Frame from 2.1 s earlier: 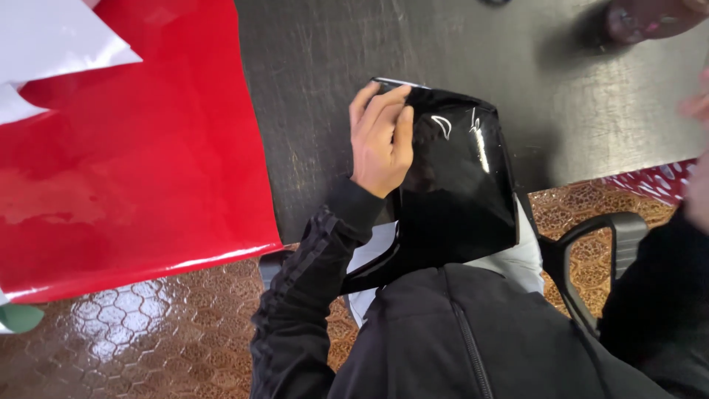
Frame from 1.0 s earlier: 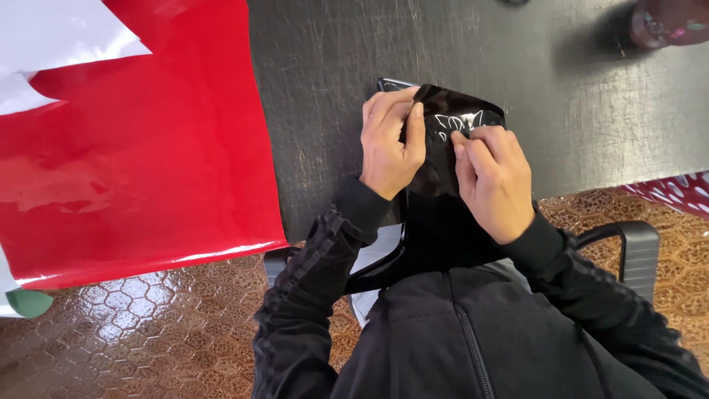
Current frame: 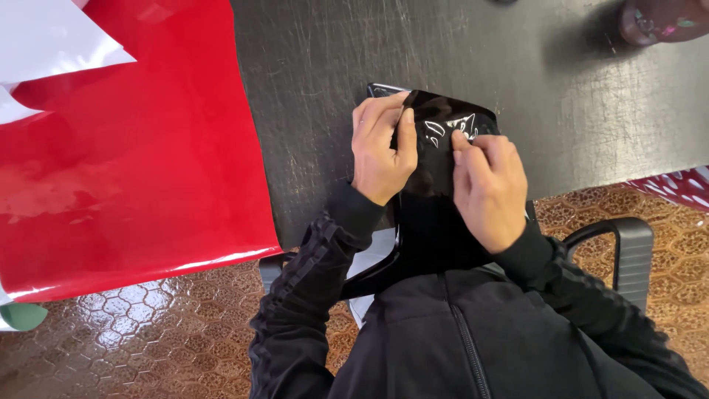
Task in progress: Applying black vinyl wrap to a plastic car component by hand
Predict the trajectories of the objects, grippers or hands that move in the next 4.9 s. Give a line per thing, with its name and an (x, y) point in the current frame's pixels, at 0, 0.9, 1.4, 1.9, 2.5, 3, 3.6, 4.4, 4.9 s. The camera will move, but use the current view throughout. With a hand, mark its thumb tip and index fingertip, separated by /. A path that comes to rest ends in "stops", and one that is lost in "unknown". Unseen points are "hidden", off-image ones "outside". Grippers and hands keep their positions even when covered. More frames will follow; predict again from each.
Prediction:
black plastic car panel: (436, 203) (445, 204) (448, 201) (452, 199) (451, 200) (439, 205) (440, 208) (448, 205) (447, 204)
glossy black vinyl sheet: (438, 166) (445, 168) (450, 166) (453, 169) (453, 170) (435, 165) (441, 170) (448, 168) (448, 168)
left hand: (410, 111)/(408, 116) (411, 111)/(409, 116) (413, 111)/(411, 116) (421, 125)/(416, 124) (415, 140)/(413, 128) (416, 99)/(405, 135) (415, 99)/(385, 138) stops
right hand: (463, 147)/(463, 146) (480, 145)/(476, 145) (499, 134)/(489, 134) (480, 124)/(487, 118) (487, 132)/(511, 125) (456, 180)/(443, 165) (470, 174)/(466, 149) (480, 165)/(466, 149) (500, 169)/(491, 149)

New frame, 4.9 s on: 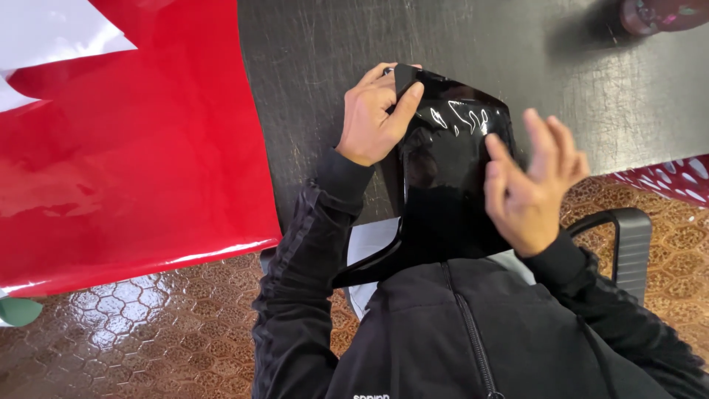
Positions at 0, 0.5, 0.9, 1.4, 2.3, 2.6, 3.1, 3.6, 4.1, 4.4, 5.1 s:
black plastic car panel: (451, 190) (427, 206) (420, 225) (425, 212) (461, 186) (463, 183) (464, 184) (465, 182) (460, 188) (457, 191) (449, 194)
glossy black vinyl sheet: (452, 153) (446, 145) (428, 148) (441, 146) (459, 149) (461, 152) (466, 156) (464, 150) (462, 157) (463, 160) (454, 163)
left hand: (418, 84)/(388, 123) (412, 86)/(390, 126) (405, 82)/(389, 118) (407, 84)/(418, 99) (426, 99)/(429, 77) (413, 114)/(430, 102) (444, 126)/(403, 63) (428, 111)/(433, 91) (440, 134)/(419, 112) (440, 130)/(420, 123) (443, 135)/(429, 123)
right hand: (503, 154)/(494, 136) (434, 165)/(426, 142) (414, 163)/(408, 143) (427, 163)/(416, 143) (486, 114)/(501, 83) (489, 109)/(504, 113) (500, 120)/(513, 122) (488, 134)/(528, 64) (479, 133)/(490, 91) (491, 135)/(495, 97) (464, 145)/(497, 100)

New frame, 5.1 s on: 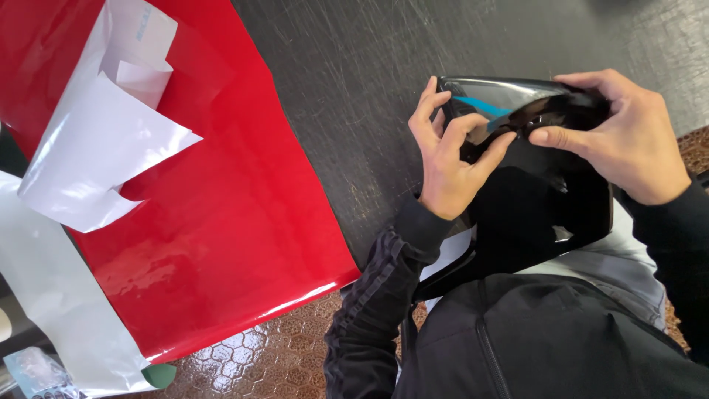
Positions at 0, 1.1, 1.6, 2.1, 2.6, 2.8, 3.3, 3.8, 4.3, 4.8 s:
black plastic car panel: (530, 194) (542, 181) stops
glossy black vinyl sheet: (526, 161) (534, 150) (536, 150) (539, 150) (538, 150) (536, 145) (538, 146) (540, 145) (537, 146) (534, 145)
left hand: (506, 136)/(487, 129) (504, 136)/(484, 129) (503, 135)/(484, 122) (504, 137)/(482, 120) (503, 136)/(477, 119) (504, 135)/(476, 119) (502, 132)/(476, 118) (505, 133)/(481, 116) (504, 134)/(481, 115) (504, 134)/(477, 119)
right hand: (533, 140)/(557, 82) (555, 150)/(550, 88) (557, 125)/(552, 90) (572, 115)/(550, 83) (565, 113)/(550, 86) (573, 134)/(552, 81) (587, 112)/(551, 81) (585, 130)/(557, 88) (571, 115)/(560, 93) (555, 143)/(561, 94)

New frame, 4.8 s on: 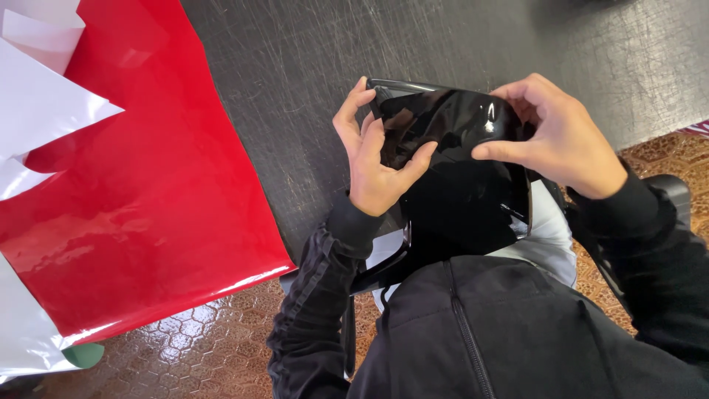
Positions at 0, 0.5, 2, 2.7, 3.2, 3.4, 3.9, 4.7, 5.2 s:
black plastic car panel: (463, 188) (461, 188) (447, 187) (446, 191) (451, 189) (451, 190) (456, 191) (456, 190) (469, 194)
glossy black vinyl sheet: (460, 155) (462, 155) (446, 153) (447, 156) (451, 154) (451, 154) (456, 155) (456, 155) (466, 164)
left hand: (432, 141)/(408, 123) (432, 140)/(407, 119) (421, 129)/(395, 109) (420, 128)/(394, 107) (419, 128)/(394, 106) (418, 128)/(394, 107) (418, 128)/(392, 104) (417, 124)/(388, 109) (410, 138)/(407, 140)
right hand: (480, 155)/(491, 106) (495, 105)/(500, 90) (490, 129)/(476, 106) (485, 131)/(471, 115) (500, 140)/(486, 121) (510, 136)/(496, 117) (516, 140)/(503, 125) (517, 128)/(506, 105) (508, 123)/(508, 99)

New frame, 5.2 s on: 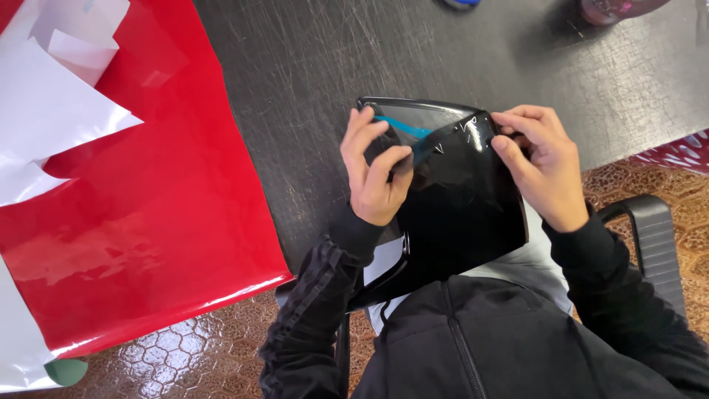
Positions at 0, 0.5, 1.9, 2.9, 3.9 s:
black plastic car panel: (461, 203) (457, 203) (460, 207) (452, 204) (429, 212)
glossy black vinyl sheet: (458, 175) (453, 178) (457, 180) (446, 175) (423, 173)
left hand: (406, 149)/(404, 150) (416, 153)/(405, 149) (395, 159)/(393, 155) (382, 131)/(381, 124) (392, 122)/(387, 122)
right hand: (495, 140)/(495, 120) (491, 122)/(499, 118) (480, 139)/(486, 130) (496, 143)/(491, 122) (444, 170)/(434, 151)

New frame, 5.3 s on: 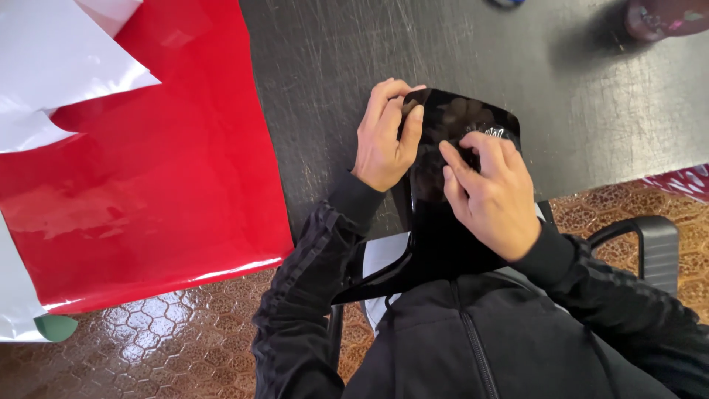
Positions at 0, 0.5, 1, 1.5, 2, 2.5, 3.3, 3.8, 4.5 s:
black plastic car panel: (438, 213) (440, 217) (439, 213) (437, 205) (447, 226) (441, 220) (456, 206) (468, 206) (465, 204)
glossy black vinyl sheet: (435, 168) (442, 175) (444, 154) (456, 143) (481, 149) (464, 145) (459, 171) (467, 174) (462, 171)
left hand: (419, 107)/(414, 107) (446, 149)/(439, 136) (422, 101)/(413, 102) (419, 101)/(418, 92) (416, 106)/(419, 101) (410, 107)/(410, 112) (408, 106)/(403, 126) (403, 103)/(403, 117) (403, 101)/(406, 104)
right hand: (451, 165)/(443, 144) (445, 173)/(449, 158) (439, 187)/(432, 176) (447, 182)/(441, 161) (435, 179)/(429, 159) (440, 186)/(427, 171) (560, 193)/(563, 151) unknown

